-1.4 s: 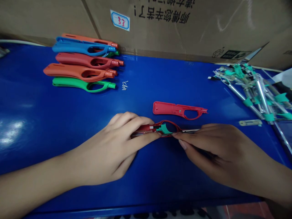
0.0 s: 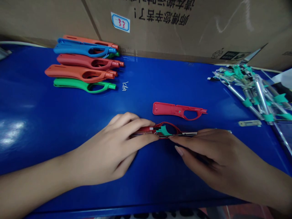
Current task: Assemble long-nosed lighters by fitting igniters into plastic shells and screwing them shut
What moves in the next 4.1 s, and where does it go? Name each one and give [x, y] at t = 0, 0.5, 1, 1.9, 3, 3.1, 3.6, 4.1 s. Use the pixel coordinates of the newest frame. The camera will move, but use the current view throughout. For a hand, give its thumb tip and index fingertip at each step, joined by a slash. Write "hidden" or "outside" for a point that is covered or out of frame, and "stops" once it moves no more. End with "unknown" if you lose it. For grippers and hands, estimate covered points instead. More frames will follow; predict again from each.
left hand: [134, 143]/[161, 136] [134, 143]/[162, 137] [135, 144]/[161, 137] [136, 143]/[161, 137] [130, 139]/[131, 134] [130, 138]/[130, 134] [133, 140]/[131, 138] [131, 140]/[136, 138]
right hand: [180, 148]/[168, 144] [180, 148]/[166, 141] [178, 151]/[163, 140] [186, 138]/[176, 140] [183, 133]/[179, 119] [179, 140]/[175, 123] [176, 138]/[168, 123] [176, 136]/[168, 121]

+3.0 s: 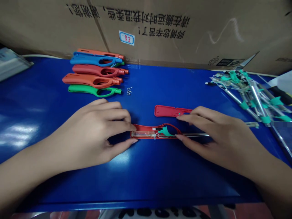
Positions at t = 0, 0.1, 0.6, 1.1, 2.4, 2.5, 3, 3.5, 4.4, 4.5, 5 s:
red shell cover half: [176, 113] [176, 113] [176, 113] [176, 113] [178, 113] [179, 113] [184, 113] [188, 106] [160, 126] stops
left hand: [134, 137]/[135, 133] [135, 136]/[135, 134] [137, 138]/[135, 137] [135, 138]/[140, 137] [136, 138]/[144, 137] [137, 138]/[142, 137] [138, 138]/[144, 136] [136, 129]/[146, 118] [137, 134]/[146, 121] stops
right hand: [183, 133]/[179, 120] [179, 139]/[175, 123] [177, 138]/[169, 124] [176, 135]/[169, 122] [188, 119]/[181, 113] [187, 119]/[184, 115] [187, 123]/[186, 115] [204, 103]/[196, 109] [177, 131]/[168, 117] [178, 130]/[169, 118] [176, 133]/[171, 122]

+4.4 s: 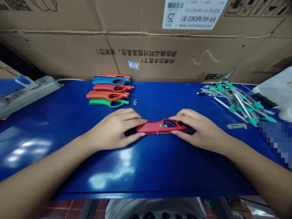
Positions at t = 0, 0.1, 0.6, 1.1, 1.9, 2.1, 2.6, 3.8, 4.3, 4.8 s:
red lighter shell with igniter: [160, 132] [160, 132] [160, 130] [160, 130] [160, 130] [160, 130] [160, 131] [160, 130] [161, 140] [159, 134]
red shell cover half: [160, 127] [160, 127] [160, 128] [160, 128] [160, 128] [160, 128] [159, 129] [160, 128] [160, 138] [159, 132]
left hand: [143, 133]/[149, 124] [144, 134]/[150, 124] [144, 135]/[149, 125] [143, 134]/[149, 125] [144, 135]/[149, 125] [144, 135]/[149, 125] [144, 136]/[150, 126] [149, 137]/[145, 134] [157, 147]/[153, 141] [156, 140]/[152, 134]
right hand: [174, 131]/[167, 120] [175, 130]/[167, 121] [174, 133]/[169, 124] [177, 134]/[180, 130] [178, 133]/[183, 131] [178, 133]/[183, 131] [177, 132]/[183, 132] [179, 129]/[179, 126] [169, 138]/[166, 137] [170, 134]/[166, 127]

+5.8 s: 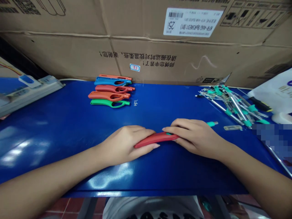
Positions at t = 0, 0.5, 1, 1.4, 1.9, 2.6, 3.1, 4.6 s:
red lighter shell with igniter: [156, 139] [159, 146] [159, 130] [159, 133] [157, 131] [159, 126] [159, 128] [151, 121]
red shell cover half: [156, 137] [159, 145] [159, 128] [160, 132] [157, 130] [159, 125] [159, 126] hidden
green nozzle collar: [211, 124] [215, 136] hidden hidden hidden hidden hidden [194, 113]
left hand: [157, 147]/[159, 137] [160, 154]/[159, 150] [151, 138]/[153, 129] [153, 142]/[154, 132] [154, 138]/[154, 134] [153, 134]/[152, 125] [152, 136]/[155, 127] [146, 126]/[150, 116]
right hand: [173, 137]/[164, 131] [168, 148]/[164, 145] [181, 129]/[179, 121] [178, 133]/[174, 132] [174, 134]/[171, 130] [176, 128]/[175, 127] [178, 129]/[175, 127] [193, 114]/[193, 112]

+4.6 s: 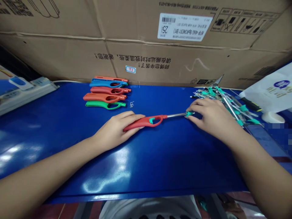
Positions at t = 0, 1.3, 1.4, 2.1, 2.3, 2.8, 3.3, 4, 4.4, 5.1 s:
red lighter shell with igniter: [147, 122] [149, 133] [149, 133] [150, 133] [152, 127] [154, 127] [155, 125] [154, 124] [156, 124] [157, 125]
green nozzle collar: [189, 114] [173, 129] [173, 129] [172, 129] [176, 122] [176, 123] [177, 122] [181, 122] stops
black and yellow screwdriver: [250, 105] [250, 105] [250, 105] [250, 105] [250, 105] [250, 105] [250, 105] [250, 105] [260, 95] [291, 59]
left hand: [141, 127]/[146, 117] [148, 140]/[151, 138] [149, 140]/[147, 143] [146, 140]/[153, 128] [146, 135]/[150, 120] [143, 132]/[145, 122] [142, 130]/[145, 121] [143, 130]/[146, 121] [144, 130]/[147, 123] [147, 135]/[149, 124]
right hand: [188, 114]/[187, 113] [172, 131]/[170, 129] [172, 132]/[171, 129] [171, 131]/[169, 129] [176, 124]/[174, 122] [175, 126]/[174, 124] [176, 124]/[174, 122] [181, 119]/[178, 110] [240, 103]/[245, 100] [275, 59]/[281, 63]

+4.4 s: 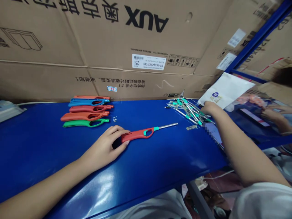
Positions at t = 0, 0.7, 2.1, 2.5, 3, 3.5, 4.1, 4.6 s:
black and yellow screwdriver: [204, 102] [208, 84] [124, 105] [124, 105] [125, 103] [126, 103] [127, 102] [149, 111]
small silver screw: hidden hidden [111, 117] [110, 117] [108, 116] [109, 115] [110, 116] [126, 126]
left hand: [128, 141]/[131, 134] [131, 145]/[133, 135] [129, 149]/[132, 138] [130, 150]/[132, 138] [115, 127]/[116, 119] [116, 127]/[118, 119] [117, 127]/[119, 119] [118, 132]/[117, 128]
right hand: [198, 109]/[201, 106] [203, 82]/[207, 84] [128, 104]/[131, 100] [129, 101]/[133, 99] [131, 98]/[136, 97] [131, 97]/[136, 96] [132, 96]/[136, 96] [157, 102]/[158, 104]

